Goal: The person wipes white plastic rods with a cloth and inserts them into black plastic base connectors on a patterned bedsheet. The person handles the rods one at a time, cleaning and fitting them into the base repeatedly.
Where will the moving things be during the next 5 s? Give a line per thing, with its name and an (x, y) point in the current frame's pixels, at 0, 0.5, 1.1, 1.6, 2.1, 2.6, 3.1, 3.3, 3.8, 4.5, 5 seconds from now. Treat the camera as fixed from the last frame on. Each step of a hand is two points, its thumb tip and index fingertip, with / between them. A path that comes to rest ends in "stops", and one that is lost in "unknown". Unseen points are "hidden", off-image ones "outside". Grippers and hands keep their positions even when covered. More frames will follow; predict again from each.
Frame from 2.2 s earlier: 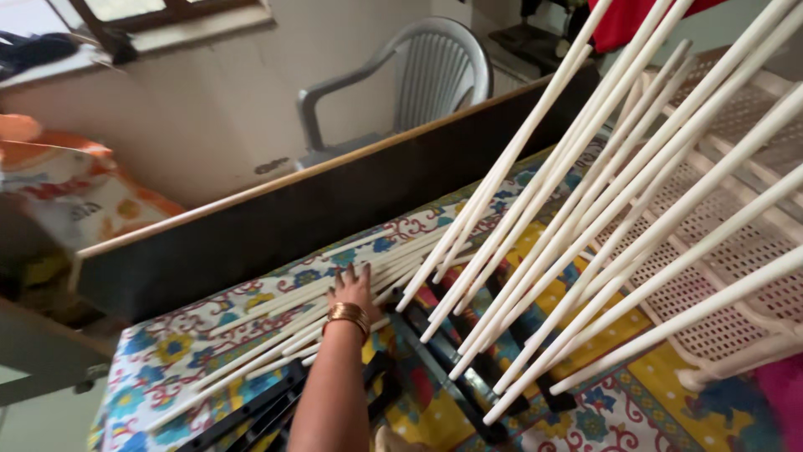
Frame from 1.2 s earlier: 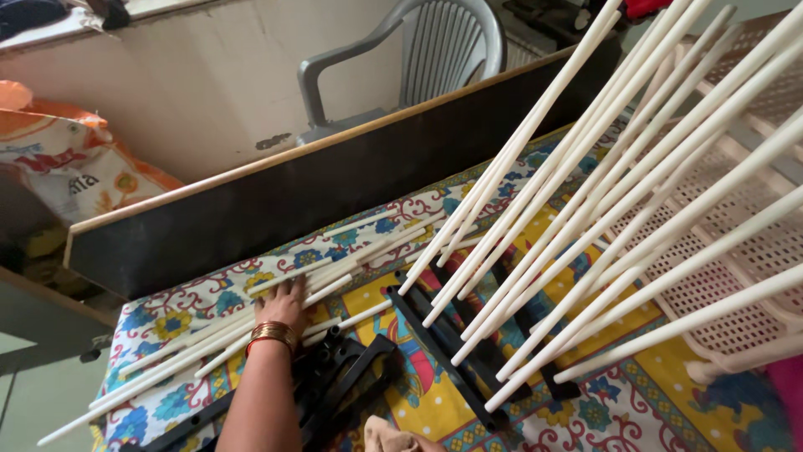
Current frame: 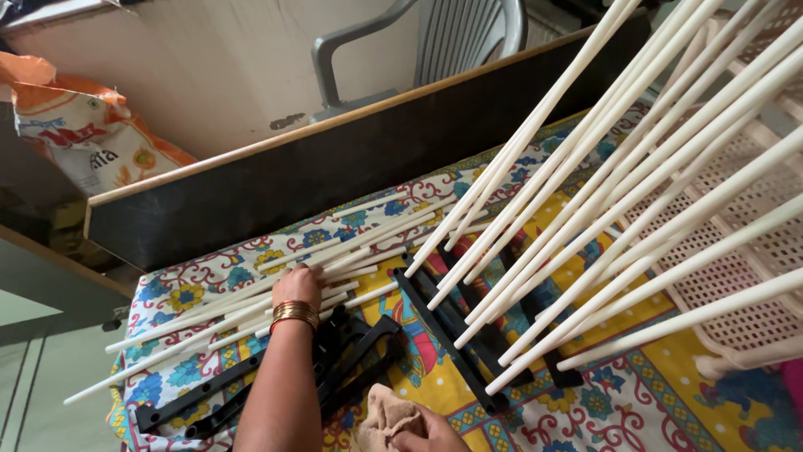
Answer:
beige cloth: (386, 419) (402, 403) (466, 375) (517, 346) (520, 349) (525, 335) (409, 430) (399, 430) outside outside outside
white plastic rod: (226, 323) (206, 309) outside outside outside (499, 366) (412, 271) (242, 285) outside outside outside
left hand: (322, 279)/(319, 274) (292, 245)/(295, 222) (445, 448)/(423, 415) outside outside outside outside outside/(316, 427) outside outside outside
right hand: (398, 436)/(390, 409) (407, 409)/(404, 387) (491, 346)/(472, 319) (550, 325)/(522, 307) (550, 334)/(524, 298) (551, 317)/(526, 288) (415, 417)/(399, 385) outside/(390, 415) outside outside outside

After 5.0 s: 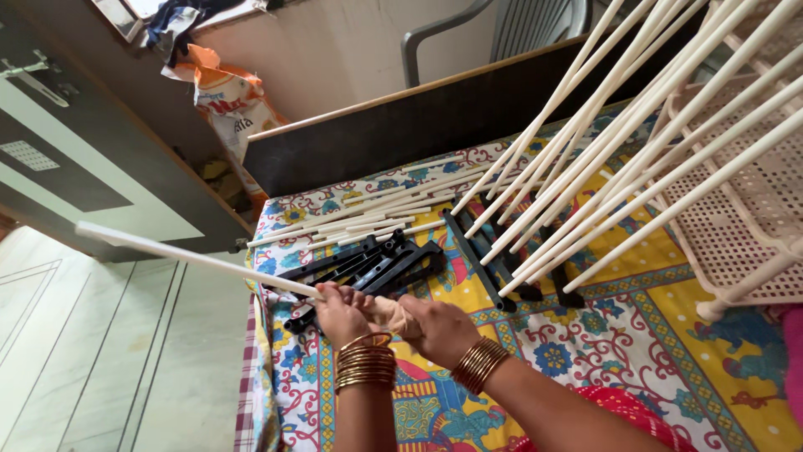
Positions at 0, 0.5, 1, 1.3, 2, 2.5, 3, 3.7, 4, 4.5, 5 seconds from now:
beige cloth: (391, 316) (418, 361) (417, 331) (440, 316) (425, 340) (416, 343) (418, 320) (473, 264) (512, 248) (464, 337) (471, 380)
white plastic rod: (257, 276) (249, 277) (333, 206) (401, 242) (276, 193) (209, 177) (318, 156) (418, 306) (382, 322) (287, 248) (371, 230)
left hand: (320, 280)/(337, 285) (267, 283)/(286, 274) (371, 243)/(385, 254) (417, 257)/(426, 258) (314, 220)/(339, 240) (257, 216)/(297, 234) (334, 189)/(338, 210) (421, 313)/(405, 326) (377, 330)/(359, 341) (300, 280)/(314, 281) (385, 245)/(393, 249)
right hand: (395, 331)/(403, 319) (395, 338)/(378, 340) (404, 321)/(393, 299) (416, 295)/(409, 271) (394, 323)/(384, 310) (382, 332)/(374, 315) (416, 306)/(407, 304) (488, 226)/(478, 224) (537, 208)/(524, 210) (443, 344)/(440, 343) (416, 340)/(419, 336)

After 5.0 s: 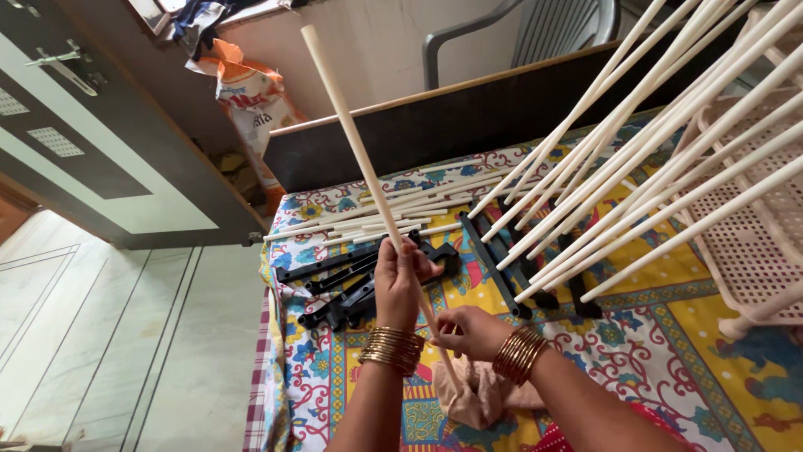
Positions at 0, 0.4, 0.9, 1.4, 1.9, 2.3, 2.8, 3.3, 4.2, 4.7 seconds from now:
white plastic rod: (391, 229) (468, 164) (551, 155) (613, 167) (584, 170) (580, 170) (512, 171) (507, 169) (609, 122) (547, 93)
black plastic base connector: (374, 308) (374, 308) (415, 287) (425, 338) (422, 343) (422, 342) (422, 343) (421, 347) (468, 317) (488, 265)
left hand: (406, 244)/(414, 249) (415, 260)/(416, 246) (389, 308)/(385, 305) (394, 366)/(391, 353) (394, 367)/(391, 353) (395, 367)/(392, 354) (396, 366)/(394, 353) (401, 372)/(399, 361) (464, 335)/(458, 334) (492, 285)/(482, 288)
right hand: (431, 341)/(434, 338) (463, 290)/(466, 298) (499, 256)/(500, 264) (487, 271)/(488, 274) (480, 284)/(481, 287) (478, 289)/(479, 290) (463, 301)/(469, 299) (462, 297)/(470, 296) (501, 246)/(508, 221) (502, 256)/(504, 242)

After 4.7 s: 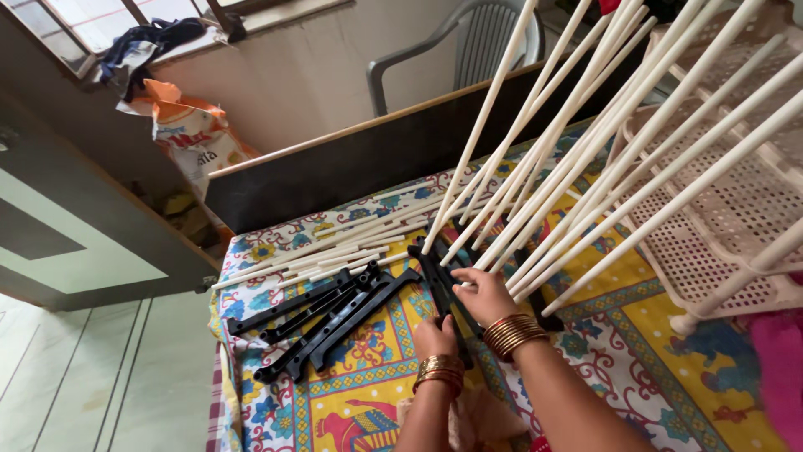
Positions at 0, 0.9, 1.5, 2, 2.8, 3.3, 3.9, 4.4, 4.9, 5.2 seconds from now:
beige cloth: (474, 421) (449, 422) (406, 386) (398, 379) (400, 391) (388, 342) (426, 288) (477, 252) (542, 244) (522, 255)
white plastic rod: (479, 123) (495, 147) stops
white plastic rod: (314, 256) (314, 256) (314, 256) (328, 249) (327, 259) (339, 215) (441, 230) (453, 280) (429, 340) (430, 347)
left hand: (449, 316)/(440, 321) (395, 313)/(390, 311) (334, 264)/(327, 256) (340, 250)/(337, 236) (346, 254)/(342, 247) (322, 234)/(319, 238) (401, 329)/(408, 341) (391, 376)/(393, 399) (378, 394)/(368, 380) (386, 401)/(389, 398)
right hand: (454, 288)/(455, 273) (437, 382)/(443, 366) (412, 361)/(404, 353) (409, 371)/(404, 353) (412, 377)/(418, 369) (402, 338)/(394, 318) (419, 291)/(411, 283) (475, 234)/(450, 242) (540, 221)/(533, 213) (531, 216)/(510, 230)

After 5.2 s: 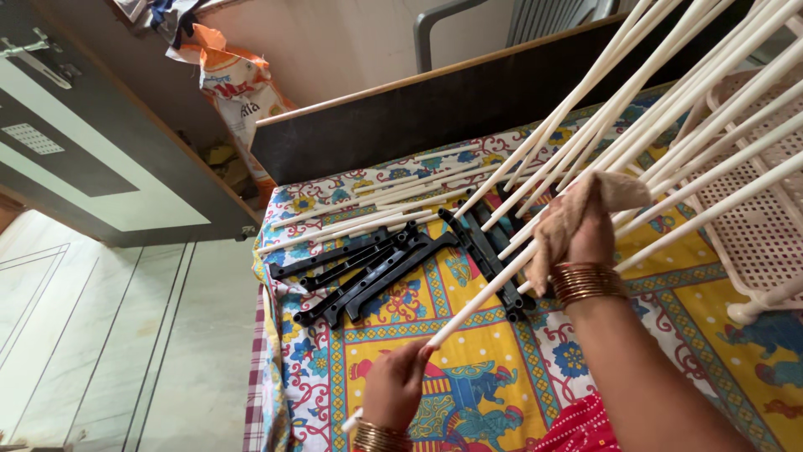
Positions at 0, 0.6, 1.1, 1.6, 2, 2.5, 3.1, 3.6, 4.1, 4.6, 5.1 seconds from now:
beige cloth: (580, 220) (500, 255) (565, 226) (467, 273) (555, 226) (601, 214) (440, 284) (394, 330) (447, 358) (411, 328) (416, 336)
white plastic rod: (477, 301) (495, 252) (520, 283) (505, 225) (508, 276) (517, 277) (484, 175) (264, 279) (268, 298) (254, 315) (257, 311)
left hand: (427, 347)/(430, 346) (456, 325)/(452, 315) (425, 368)/(444, 386) (452, 325)/(453, 337) (415, 363)/(416, 371) (378, 375)/(378, 381) (433, 328)/(426, 312) (361, 289)/(365, 285) (310, 299)/(313, 290) (338, 311)/(337, 308) (333, 310)/(339, 308)
right hand: (599, 177)/(571, 191) (510, 218)/(506, 226) (619, 181)/(587, 182) (495, 231)/(492, 232) (592, 186)/(581, 190) (643, 168)/(632, 163) (460, 247)/(458, 241) (404, 340)/(400, 304) (426, 356)/(420, 351) (414, 343)/(412, 317) (414, 353)/(415, 341)

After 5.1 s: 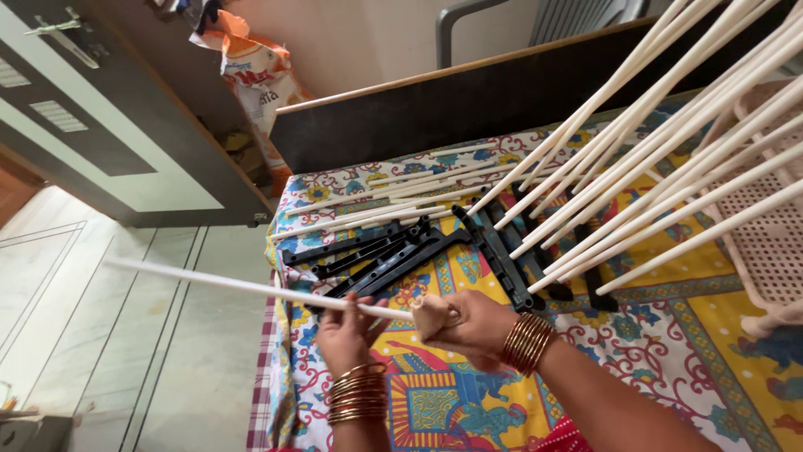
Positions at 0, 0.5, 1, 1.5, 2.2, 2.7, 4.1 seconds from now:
beige cloth: (439, 323) (453, 320) (484, 343) stops
white plastic rod: (580, 109) (580, 109) (580, 109) (580, 109) (580, 109) (580, 109) (491, 81)
white plastic rod: (276, 293) (246, 233) (595, 132) (719, 173) (712, 181) (713, 179) (506, 87)
left hand: (349, 298)/(354, 296) (369, 255)/(368, 256) (488, 254)/(478, 252) (519, 306)/(500, 298) (517, 315)/(511, 307) (529, 317)/(517, 307) (498, 310)/(496, 316)
right hand: (428, 344)/(429, 333) (451, 346)/(455, 322) (517, 254)/(507, 223) (592, 197)/(587, 199) (590, 199)/(582, 203) (570, 206)/(568, 207) (473, 175)/(484, 176)

